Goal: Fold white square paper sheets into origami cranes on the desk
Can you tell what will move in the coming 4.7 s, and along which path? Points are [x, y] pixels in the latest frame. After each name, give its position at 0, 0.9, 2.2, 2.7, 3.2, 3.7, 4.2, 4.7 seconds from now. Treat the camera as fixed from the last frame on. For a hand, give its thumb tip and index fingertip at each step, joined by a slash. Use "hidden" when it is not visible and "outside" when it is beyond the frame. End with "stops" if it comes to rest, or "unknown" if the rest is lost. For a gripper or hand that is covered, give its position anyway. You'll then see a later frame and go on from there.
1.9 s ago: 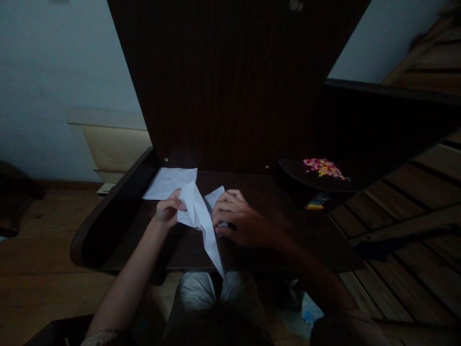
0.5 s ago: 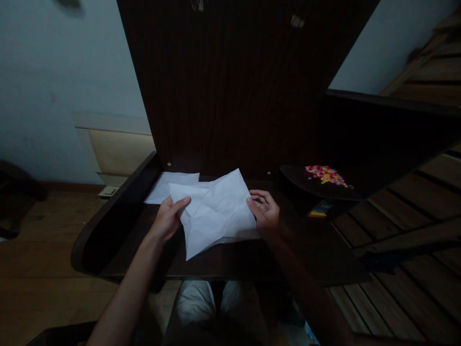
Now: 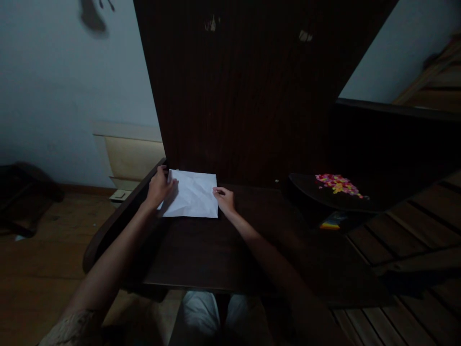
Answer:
creased white square paper sheet: [192, 194] [183, 194] stops
left hand: [177, 180]/[171, 169] [193, 197]/[187, 188] [206, 196]/[202, 183] [201, 190]/[195, 182] [202, 191]/[195, 182] [229, 213]/[230, 199] [229, 230]/[233, 214] [229, 229]/[232, 213]
right hand: [214, 192]/[212, 190] [194, 195]/[193, 187] [248, 213]/[244, 208] [247, 216]/[244, 209] [247, 216]/[244, 208] [246, 222]/[243, 211] [242, 229]/[239, 214] [243, 228]/[239, 215]

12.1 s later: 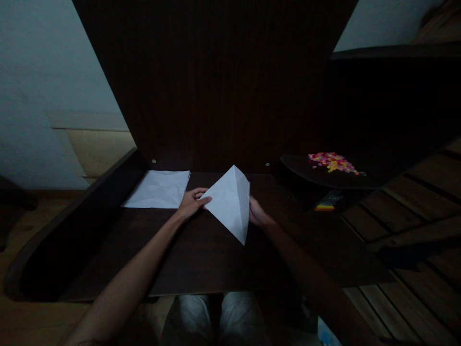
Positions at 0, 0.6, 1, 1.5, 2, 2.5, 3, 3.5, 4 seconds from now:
creased white square paper sheet: [230, 202] [230, 204] [228, 203] [231, 212] [231, 210] [223, 212] [227, 199] [229, 201] [235, 209]
left hand: [213, 198]/[210, 192] [217, 204]/[216, 195] [216, 204]/[214, 199] [204, 198]/[209, 198] [215, 214]/[218, 195] [217, 215]/[218, 214] [227, 209]/[227, 204] [219, 203]/[222, 194] [213, 198]/[221, 201]
right hand: [237, 192]/[232, 189] [232, 202]/[234, 193] [234, 200]/[232, 193] [240, 200]/[236, 201] [234, 203]/[235, 191] [236, 215]/[232, 206] [235, 199]/[233, 197] [231, 204]/[229, 199] [240, 196]/[235, 201]

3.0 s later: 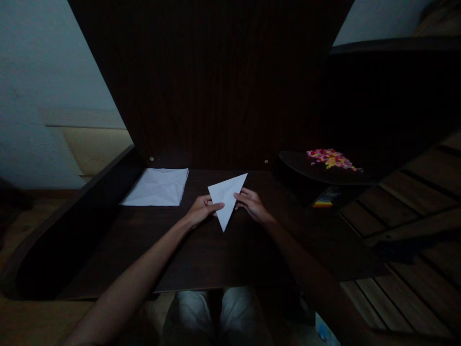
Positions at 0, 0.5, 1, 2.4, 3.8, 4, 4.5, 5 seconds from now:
creased white square paper sheet: [226, 196] [229, 197] [234, 205] [227, 208] [224, 203] [224, 203] [227, 204] [233, 201]
left hand: [226, 206]/[226, 201] [218, 200]/[221, 192] [212, 195]/[220, 198] [224, 220]/[228, 205] [218, 200]/[215, 192] [218, 201]/[218, 191] [224, 206]/[219, 185] [210, 189]/[216, 192]
right hand: [234, 196]/[232, 194] [230, 201]/[228, 196] [239, 193]/[234, 198] [228, 221]/[224, 197] [230, 203]/[230, 200] [229, 202]/[230, 199] [227, 205]/[232, 201] [240, 190]/[242, 195]

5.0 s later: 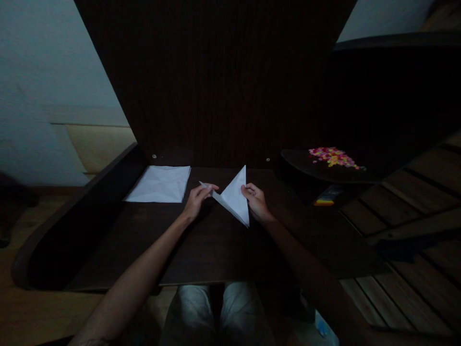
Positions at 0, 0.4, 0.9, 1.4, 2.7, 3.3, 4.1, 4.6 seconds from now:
creased white square paper sheet: [234, 198] [239, 200] [240, 201] [228, 193] [223, 194] [225, 194] [231, 177] [226, 189]
left hand: [212, 186]/[218, 189] [214, 191]/[219, 199] [223, 210]/[225, 211] [204, 187]/[204, 192] [202, 191]/[201, 183] [207, 192]/[207, 183] [176, 170]/[204, 181] [208, 188]/[204, 187]
right hand: [241, 187]/[244, 193] [252, 183]/[253, 186] [248, 184]/[251, 191] [248, 184]/[255, 192] [240, 197]/[244, 192] [264, 179]/[255, 173] [257, 179]/[259, 176] [250, 185]/[250, 184]

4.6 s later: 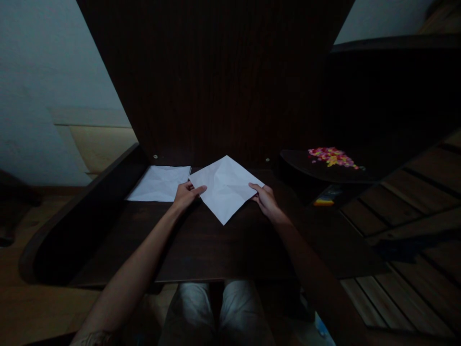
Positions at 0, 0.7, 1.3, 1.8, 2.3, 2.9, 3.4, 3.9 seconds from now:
left hand: [208, 187]/[204, 186] [213, 201]/[206, 188] [214, 201]/[211, 194] [213, 200]/[212, 198] [211, 200]/[212, 199] [212, 200]/[212, 195] [220, 203]/[221, 205] [204, 183]/[215, 201]
right hand: [249, 185]/[250, 184] [241, 192]/[244, 189] [235, 202]/[236, 196] [229, 209]/[227, 203] [228, 215]/[225, 203] [241, 189]/[239, 188] [239, 191]/[238, 195] [240, 190]/[238, 193]

